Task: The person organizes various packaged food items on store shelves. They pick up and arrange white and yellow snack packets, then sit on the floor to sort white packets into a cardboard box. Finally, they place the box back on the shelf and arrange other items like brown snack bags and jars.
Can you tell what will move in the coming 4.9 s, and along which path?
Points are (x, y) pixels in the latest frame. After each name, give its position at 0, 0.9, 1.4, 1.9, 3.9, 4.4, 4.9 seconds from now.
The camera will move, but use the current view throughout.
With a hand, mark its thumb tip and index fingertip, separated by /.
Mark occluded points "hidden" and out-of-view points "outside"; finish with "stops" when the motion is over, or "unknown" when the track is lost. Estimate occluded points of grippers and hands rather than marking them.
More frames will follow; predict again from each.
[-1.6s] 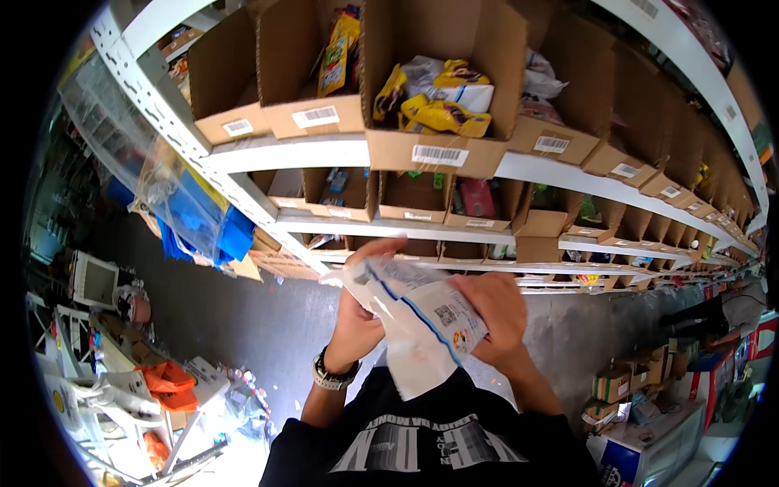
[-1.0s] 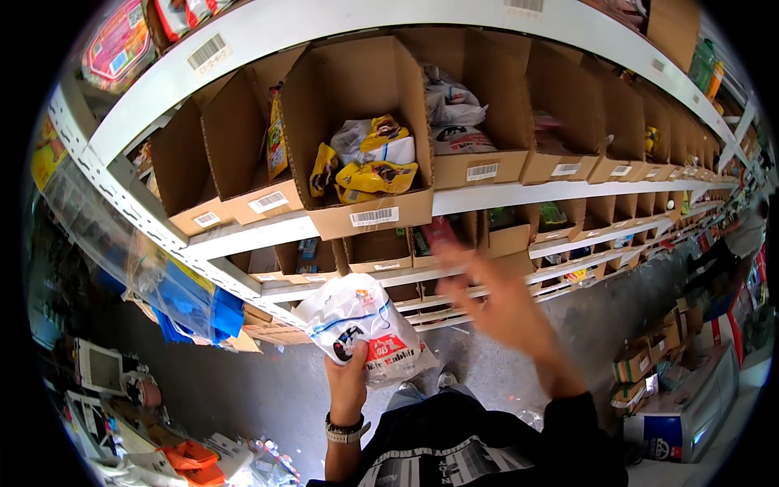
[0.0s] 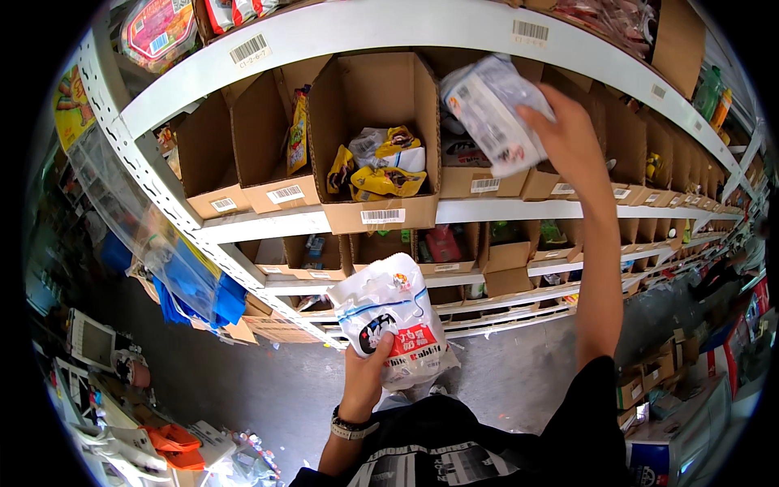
large White Rabbit candy bag: (392, 323) (403, 275) (402, 271) (382, 306) (362, 129) (375, 79) (375, 91)
small White Rabbit candy bag: (497, 114) (434, 298) (430, 322) (522, 139) hidden (471, 142) (471, 142)
left hand: (387, 335)/(385, 322) (413, 325)/(410, 303) (415, 336)/(406, 310) (385, 324)/(383, 309) (323, 164)/(302, 133) (327, 166)/(310, 133) (328, 168)/(311, 132)
right hand: (519, 107)/(521, 95) (464, 337)/(443, 322) (456, 340)/(461, 287) (537, 144)/(542, 141) (388, 80)/(402, 87) (395, 37)/(409, 17) (391, 83)/(383, 71)

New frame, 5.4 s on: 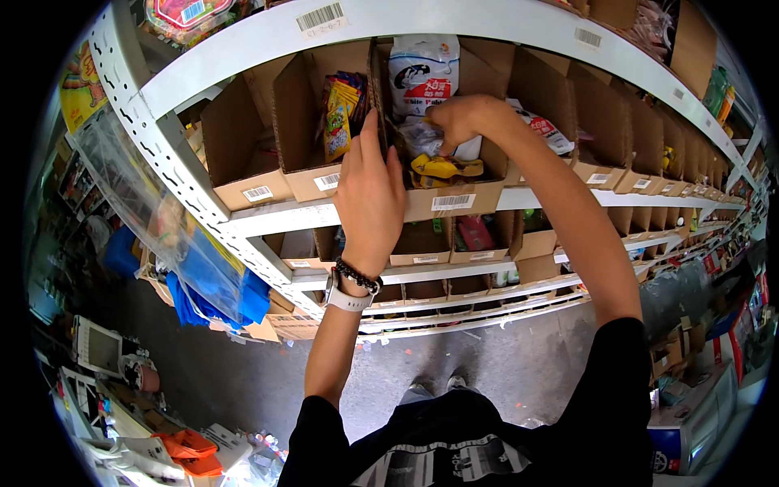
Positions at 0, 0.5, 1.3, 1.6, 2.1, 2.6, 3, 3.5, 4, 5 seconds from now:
large White Rabbit candy bag: (428, 138) (428, 138) (428, 138) (447, 146) (436, 143) (511, 127) (553, 132) (562, 152) (638, 205) (663, 259)
yellow snack packet: (442, 122) (429, 116) (399, 170) (395, 182) (392, 178) (431, 148) (426, 149) stops
left hand: (391, 151)/(374, 115) (425, 168)/(413, 143) (405, 171)/(388, 144) (398, 186)/(384, 157) (397, 183)/(379, 153) (438, 155)/(416, 113) (483, 135)/(468, 99) (512, 153)/(487, 121) (604, 213)/(580, 155) (625, 238)/(620, 227)
right hand: (445, 150)/(443, 128) (454, 120)/(434, 102) (414, 149)/(422, 134) (400, 156)/(423, 138) (413, 133)/(416, 124) (503, 130)/(511, 89) (528, 141)/(556, 88) (530, 207)/(543, 144) (591, 239)/(619, 181) (678, 238)/(665, 237)

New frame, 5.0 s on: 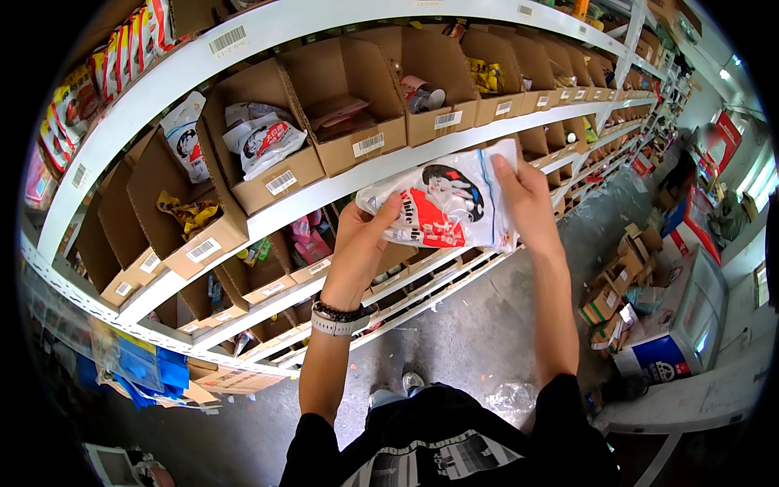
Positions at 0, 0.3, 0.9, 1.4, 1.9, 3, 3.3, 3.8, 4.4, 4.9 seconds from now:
large White Rabbit candy bag: (443, 201) (428, 215) (329, 312) (270, 372) (239, 396) (204, 381) (238, 408) (243, 394) (266, 353) (296, 241)
left hand: (396, 199)/(400, 186) (388, 216)/(391, 208) (308, 344)/(303, 296) (252, 394)/(246, 360) (208, 401)/(210, 373) (176, 384)/(189, 365) (196, 402)/(212, 382) (194, 376)/(211, 374) (183, 317)/(217, 312) (291, 335)/(294, 312)
right hand: (495, 159)/(483, 166) (485, 158)/(477, 160) (380, 230)/(362, 204) (280, 395)/(279, 357) (267, 440)/(253, 386) (287, 426)/(265, 397) (222, 409)/(221, 369) (234, 392)/(231, 360) (270, 342)/(271, 307) (303, 225)/(308, 198)

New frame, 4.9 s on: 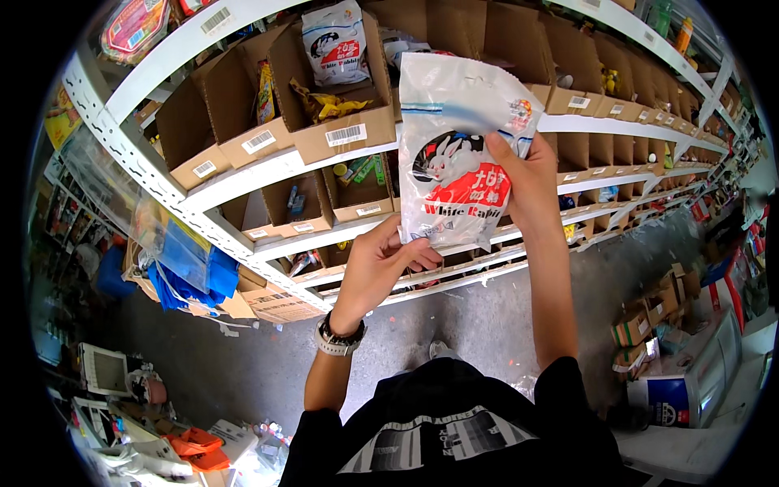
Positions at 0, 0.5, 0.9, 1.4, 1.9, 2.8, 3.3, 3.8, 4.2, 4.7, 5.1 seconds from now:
large White Rabbit candy bag: (460, 151) (503, 112) (528, 115) (519, 110) (550, 115) (452, 109) (359, 96) (349, 100) (339, 72) (347, 43) (334, 52)
left hand: (425, 241)/(427, 221) (435, 186)/(440, 174) (451, 166)/(458, 180) (481, 170)/(478, 156) (488, 164)/(487, 164) (413, 156)/(394, 136) (322, 148)/(329, 132) (315, 165)/(339, 151) (301, 159)/(303, 125) (321, 174)/(320, 132) (331, 158)/(324, 120)
right hand: (492, 133)/(490, 115) (536, 103)/(527, 92) (552, 107)/(543, 96) (553, 110)/(547, 100) (579, 132)/(579, 120) (519, 92)/(485, 83) (407, 94)/(406, 85) (378, 102)/(388, 92) (365, 55)/(370, 54) (347, 3)/outside (355, 29)/(358, 17)

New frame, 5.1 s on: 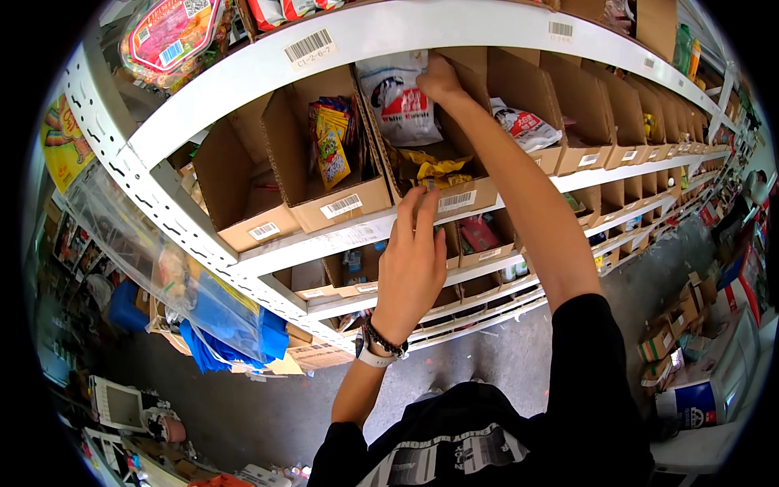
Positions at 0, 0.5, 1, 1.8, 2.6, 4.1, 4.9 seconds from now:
yellow snack packet: (422, 162) (422, 162) (417, 148) (409, 164) (403, 164) (408, 158) hidden
yellow snack packet: hidden hidden hidden hidden hidden (412, 114) (412, 154)
left hand: (439, 232)/(435, 192) (440, 235)/(437, 192) (439, 238)/(434, 194) (429, 232)/(440, 216) (442, 246)/(446, 232) (447, 250)/(451, 235) (451, 249)/(452, 233)
right hand: (420, 75)/(420, 61) (426, 78)/(422, 55) (417, 152)/(423, 146) (411, 168)/(423, 166) (412, 176)/(406, 156) (401, 131)/(405, 113) (419, 149)/(416, 125)

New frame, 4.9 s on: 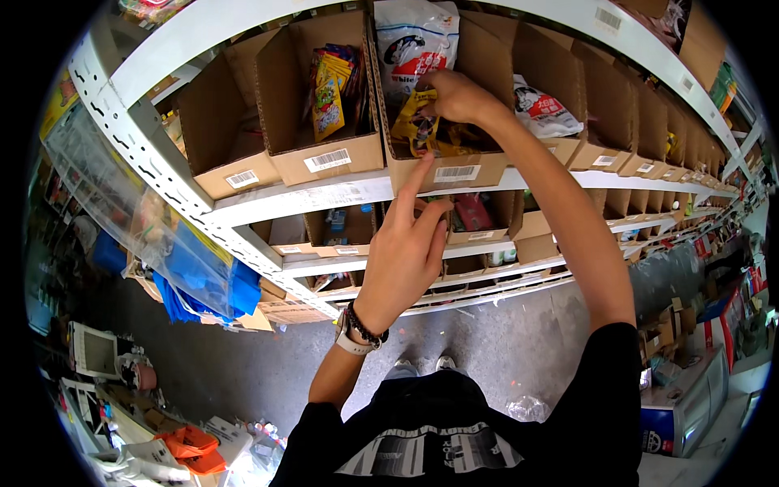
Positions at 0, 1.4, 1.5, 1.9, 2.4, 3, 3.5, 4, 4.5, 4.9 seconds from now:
yellow snack packet: hidden (428, 106) (426, 111) (413, 115) (452, 84) (452, 146) (443, 140) (422, 114) (411, 109) (411, 109)
left hand: (441, 225)/(445, 208) (441, 226)/(448, 211) (441, 227)/(449, 212) (442, 226)/(449, 211) (437, 198)/(430, 161) (425, 130)/(432, 123) (413, 126)/(417, 112) (416, 185)/(430, 155) (407, 190)/(430, 154) (407, 192)/(430, 154)
right hand: (423, 112)/(425, 87) (455, 112)/(453, 101) (453, 117)/(452, 104) (427, 119)/(441, 98) (438, 98)/(462, 58) (463, 147)/(467, 115) (455, 141)/(463, 107) (441, 94)/(442, 75) (431, 152)/(417, 136) (449, 148)/(445, 134)

